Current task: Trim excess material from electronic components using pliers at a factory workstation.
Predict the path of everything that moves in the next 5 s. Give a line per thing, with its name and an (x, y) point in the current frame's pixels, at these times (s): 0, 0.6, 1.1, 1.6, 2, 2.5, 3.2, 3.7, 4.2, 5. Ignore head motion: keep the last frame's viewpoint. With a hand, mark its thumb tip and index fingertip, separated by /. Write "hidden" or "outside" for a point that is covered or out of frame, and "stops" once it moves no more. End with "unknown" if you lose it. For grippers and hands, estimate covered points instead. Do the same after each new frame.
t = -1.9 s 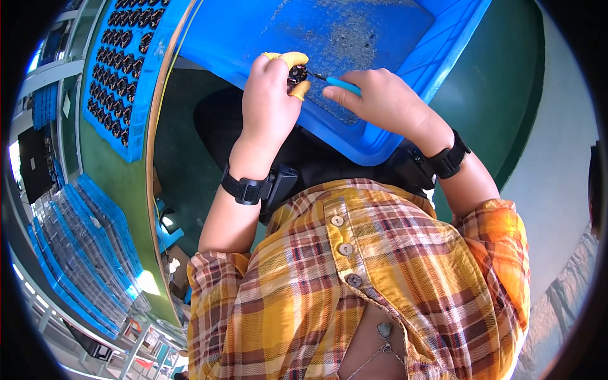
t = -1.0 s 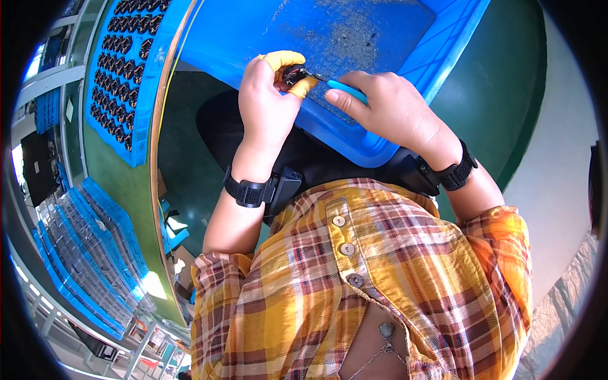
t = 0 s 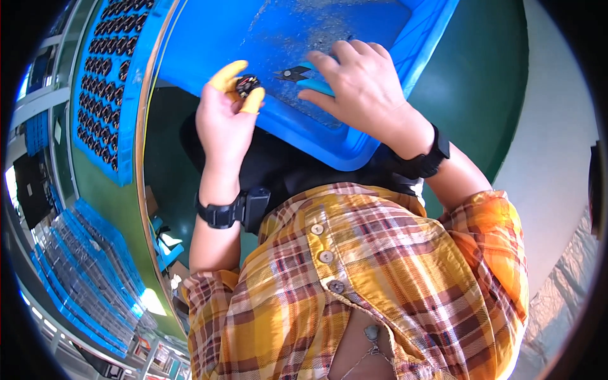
blue-handled cutting pliers: (312, 77) (333, 67) (351, 70) (369, 74) (369, 75) (365, 79) (363, 94) (354, 89) (360, 88) (357, 93)
round black electronic component: (248, 86) (188, 75) (119, 55) (133, 45) stops
round black electronic component: (106, 66) (106, 66) (106, 66) (106, 66) (98, 51) (290, 68) (324, 91) (317, 83) (321, 74) (318, 80)
left hand: (264, 90)/(244, 64) (217, 82)/(196, 57) (149, 50)/(132, 41) (144, 44)/(133, 34) (139, 46)/(128, 36) (306, 86)/(286, 54) (317, 100)/(317, 74) (314, 94)/(317, 68) (323, 88)/(310, 61) (320, 89)/(317, 68)
right hand: (308, 93)/(321, 63) (328, 77)/(335, 57) unknown

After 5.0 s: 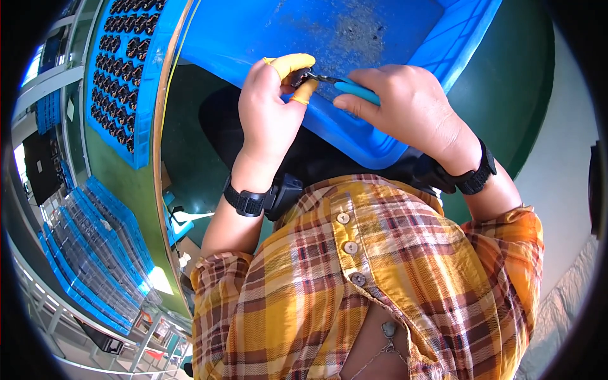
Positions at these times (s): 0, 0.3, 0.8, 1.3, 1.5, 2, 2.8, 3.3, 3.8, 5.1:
blue-handled cutting pliers: (349, 86) (349, 83) (352, 87) (353, 88) (353, 89) (349, 83) (351, 89) (355, 75) (368, 70) (367, 68)
round black electronic component: (300, 77) (291, 69) (298, 74) (299, 79) (301, 80) (301, 76) (301, 78) (292, 70) (172, 46) (147, 43)
left hand: (314, 82)/(308, 62) (310, 78)/(292, 47) (321, 83)/(302, 52) (317, 85)/(310, 62) (314, 85)/(309, 64) (312, 81)/(307, 59) (314, 81)/(311, 61) (304, 76)/(287, 51) (184, 52)/(157, 38) (130, 50)/(127, 34)
right hand: (338, 103)/(363, 88) (340, 102)/(357, 81) (341, 107)/(361, 87) (343, 106)/(365, 87) (344, 107)/(368, 87) (338, 97)/(362, 86) (339, 106)/(362, 90) (343, 90)/(356, 74) (357, 78)/(363, 63) (356, 79)/(364, 61)

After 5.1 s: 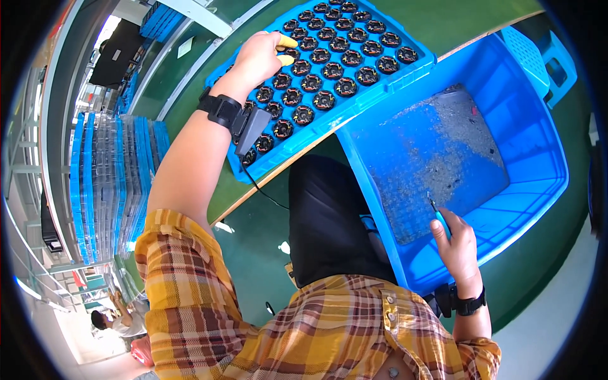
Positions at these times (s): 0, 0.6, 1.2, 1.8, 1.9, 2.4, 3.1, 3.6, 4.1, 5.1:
blue-handled cutting pliers: (440, 218) (434, 224) (423, 228) (422, 226) (424, 225) (424, 229) (424, 229) (423, 233) (429, 228) (425, 233)
round black electronic component: (290, 54) (347, 116) (395, 206) (394, 208) (397, 204) (398, 196) (400, 204) (397, 204) (400, 200) (397, 205)
left hand: (284, 61)/(291, 43) (355, 132)/(357, 101) (396, 218)/(406, 198) (392, 216)/(408, 200) (396, 214)/(411, 196) (400, 208)/(408, 183) (402, 212)/(410, 195) (394, 207)/(408, 197) (403, 210)/(409, 192) (406, 221)/(413, 199)
right hand: (430, 223)/(440, 211) (423, 233)/(436, 215) (411, 241)/(431, 223) (413, 237)/(432, 226) (413, 237)/(432, 226) (412, 240)/(430, 230) (411, 241)/(431, 231) (411, 243)/(427, 234) (417, 238)/(429, 228) (412, 243)/(428, 232)

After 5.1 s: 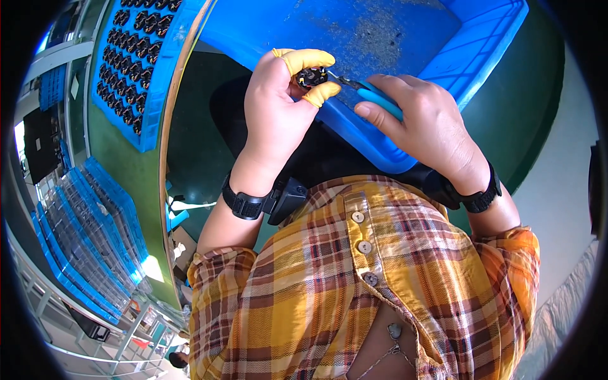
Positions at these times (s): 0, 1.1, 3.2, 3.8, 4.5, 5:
blue-handled cutting pliers: (370, 93) (368, 91) (367, 94) (367, 97) (389, 77) (388, 71)
round black electronic component: (312, 77) (312, 81) (317, 77) (318, 80) (262, 46) (202, 31)
left hand: (338, 90)/(326, 59) (329, 91)/(324, 63) (332, 88)/(325, 62) (322, 87)/(324, 62) (277, 60)/(248, 28) (144, 25)/(139, 7)
right hand: (357, 112)/(377, 91) (357, 111)/(381, 88) (355, 111)/(377, 95) (354, 114)/(375, 100) (375, 83)/(382, 73) (374, 77)/(382, 70)

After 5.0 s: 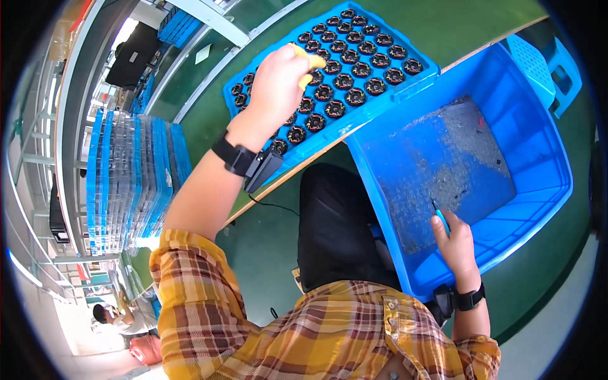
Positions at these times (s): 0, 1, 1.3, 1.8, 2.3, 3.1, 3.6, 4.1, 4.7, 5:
blue-handled cutting pliers: (441, 218) (439, 216) (438, 216) (438, 214) (437, 215) (423, 238) (421, 243) (419, 239) (416, 242) (416, 244)
round black electronic component: (351, 127) (300, 71) (300, 70) (300, 70) (300, 70) hidden hidden hidden hidden hidden
round black electronic component: hidden hidden hidden (293, 58) (287, 54) (392, 215) (392, 224) (391, 218) stops
left hand: (308, 77)/(315, 61) (293, 70)/(296, 61) (291, 66)/(294, 59) (287, 59)/(286, 51) (287, 63)/(287, 49) (397, 229)/(398, 200) (393, 234)/(402, 216) (392, 229)/(401, 209) (394, 229)/(398, 208) (393, 228)/(400, 214)

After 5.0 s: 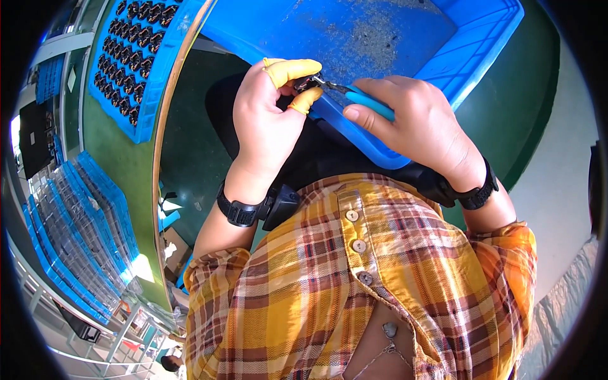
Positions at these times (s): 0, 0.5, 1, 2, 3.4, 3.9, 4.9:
round black electronic component: (306, 83) (306, 80) (295, 74) (304, 82) (302, 76) (307, 82) (306, 72)
left hand: (318, 93)/(313, 68) (315, 91)/(312, 63) (314, 82)/(296, 49) (333, 97)/(300, 61) (327, 91)/(303, 55) (330, 94)/(307, 63) (323, 82)/(301, 53)

